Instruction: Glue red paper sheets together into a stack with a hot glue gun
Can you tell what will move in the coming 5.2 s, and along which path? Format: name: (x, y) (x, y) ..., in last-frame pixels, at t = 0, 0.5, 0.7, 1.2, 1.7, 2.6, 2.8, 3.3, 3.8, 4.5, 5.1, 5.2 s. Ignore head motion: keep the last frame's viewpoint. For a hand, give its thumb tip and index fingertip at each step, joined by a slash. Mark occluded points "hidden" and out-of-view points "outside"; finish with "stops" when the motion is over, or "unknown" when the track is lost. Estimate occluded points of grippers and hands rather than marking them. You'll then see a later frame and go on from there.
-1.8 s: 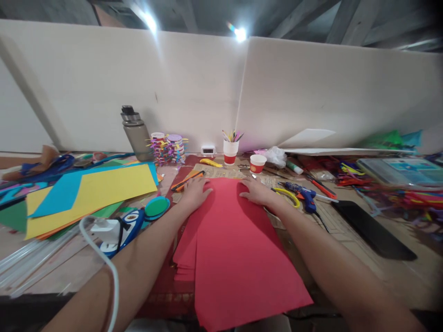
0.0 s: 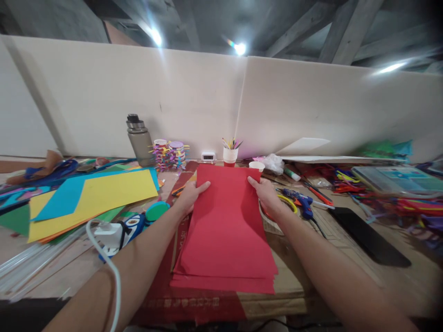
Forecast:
left hand: (211, 181)/(212, 181) (214, 185)/(211, 179) (215, 188)/(212, 180) (214, 185)/(212, 180) (212, 184)/(209, 182) (212, 184)/(211, 182) (212, 184)/(211, 182) (211, 183)/(208, 180) (205, 177)/(208, 176) (202, 173)/(209, 176) (209, 180)/(212, 178) (208, 178)/(211, 178)
right hand: (246, 178)/(244, 179) (245, 180)/(245, 178) (246, 179)/(247, 177) (246, 178)/(246, 177) (248, 176)/(246, 174) (249, 175)/(247, 172) (249, 175)/(247, 172) (251, 175)/(247, 173) (254, 174)/(249, 173) (252, 176)/(251, 175) stops

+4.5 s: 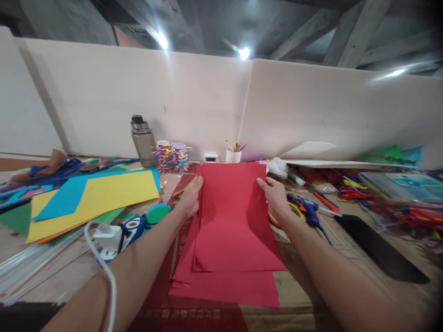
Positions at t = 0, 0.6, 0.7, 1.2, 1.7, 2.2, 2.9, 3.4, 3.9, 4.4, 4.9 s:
bunch of red paper sheets: (233, 214) (234, 216) (234, 216) (234, 215) (233, 214) (233, 212) (233, 211) (235, 206) (231, 199) (231, 194) (231, 193)
left hand: (205, 176)/(212, 178) (212, 183)/(214, 180) (211, 181)/(214, 180) (215, 186)/(215, 181) (217, 187)/(215, 182) (216, 187)/(215, 183) (217, 187)/(216, 181) (221, 193)/(222, 184) (216, 190)/(217, 183) (216, 186)/(215, 181) (215, 185)/(213, 181)
right hand: (256, 179)/(255, 179) (255, 179)/(256, 180) (255, 179)/(256, 180) (255, 178)/(256, 177) (255, 179)/(253, 177) (254, 178)/(252, 176) (251, 181)/(251, 179) (253, 182)/(254, 181) (247, 191)/(247, 188) (249, 185)/(248, 180) (250, 184)/(249, 180)

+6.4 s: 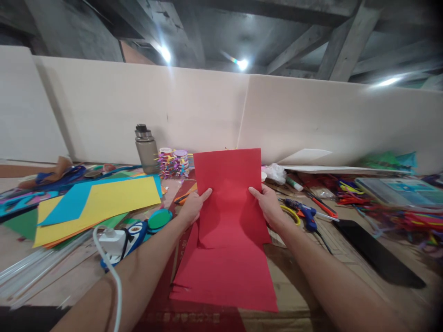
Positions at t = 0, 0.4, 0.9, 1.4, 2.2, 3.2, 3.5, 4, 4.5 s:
bunch of red paper sheets: (230, 197) (231, 199) (231, 200) (230, 199) (230, 195) (230, 205) stops
left hand: (213, 188)/(210, 187) (215, 189)/(213, 185) (218, 194)/(218, 189) (217, 193)/(216, 190) (214, 191)/(213, 186) (218, 198)/(219, 194) stops
right hand: (248, 189)/(247, 185) (249, 189)/(247, 186) (248, 190)/(249, 189) (248, 189)/(248, 188) (251, 187)/(248, 182) (246, 197)/(246, 193) stops

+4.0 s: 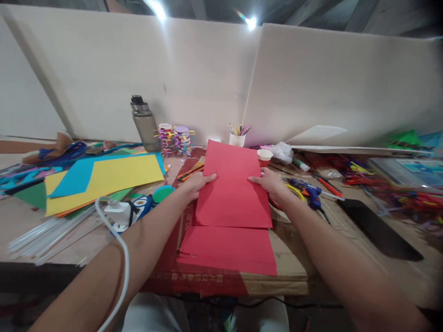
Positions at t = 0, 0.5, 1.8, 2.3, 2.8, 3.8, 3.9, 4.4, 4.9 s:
bunch of red paper sheets: (233, 184) (232, 185) (226, 200) (228, 202) (227, 202) (227, 209) (226, 212) (225, 214) (229, 213)
left hand: (219, 177)/(221, 174) (219, 177)/(220, 174) (223, 186)/(220, 177) (212, 182)/(209, 183) (209, 182)/(209, 180) (206, 190)/(207, 190) stops
right hand: (248, 178)/(251, 171) (247, 177)/(251, 170) (231, 196)/(230, 182) (230, 197)/(229, 183) (230, 197)/(229, 183) (236, 199)/(237, 190) (236, 196)/(237, 188) stops

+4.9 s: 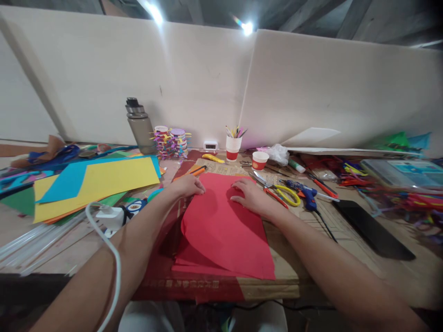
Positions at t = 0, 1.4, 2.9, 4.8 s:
bunch of red paper sheets: (226, 217) (228, 206) (228, 207) (227, 196)
left hand: (202, 194)/(204, 195) (203, 192)/(204, 195) (210, 190)/(210, 194) (210, 179)/(207, 184)
right hand: (231, 198)/(231, 189) (241, 220)/(235, 198) (242, 219)/(237, 202) (258, 161)/(254, 167)

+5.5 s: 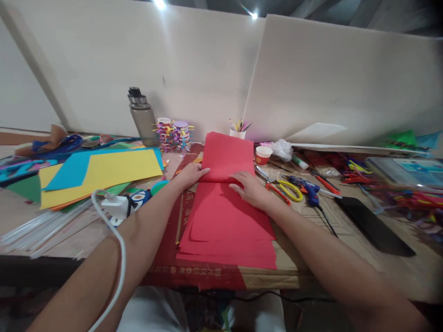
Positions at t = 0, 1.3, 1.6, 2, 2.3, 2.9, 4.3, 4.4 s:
blue hot glue gun: (309, 189) hidden (319, 178) (295, 167) (250, 176) (226, 178) (265, 177) (263, 178)

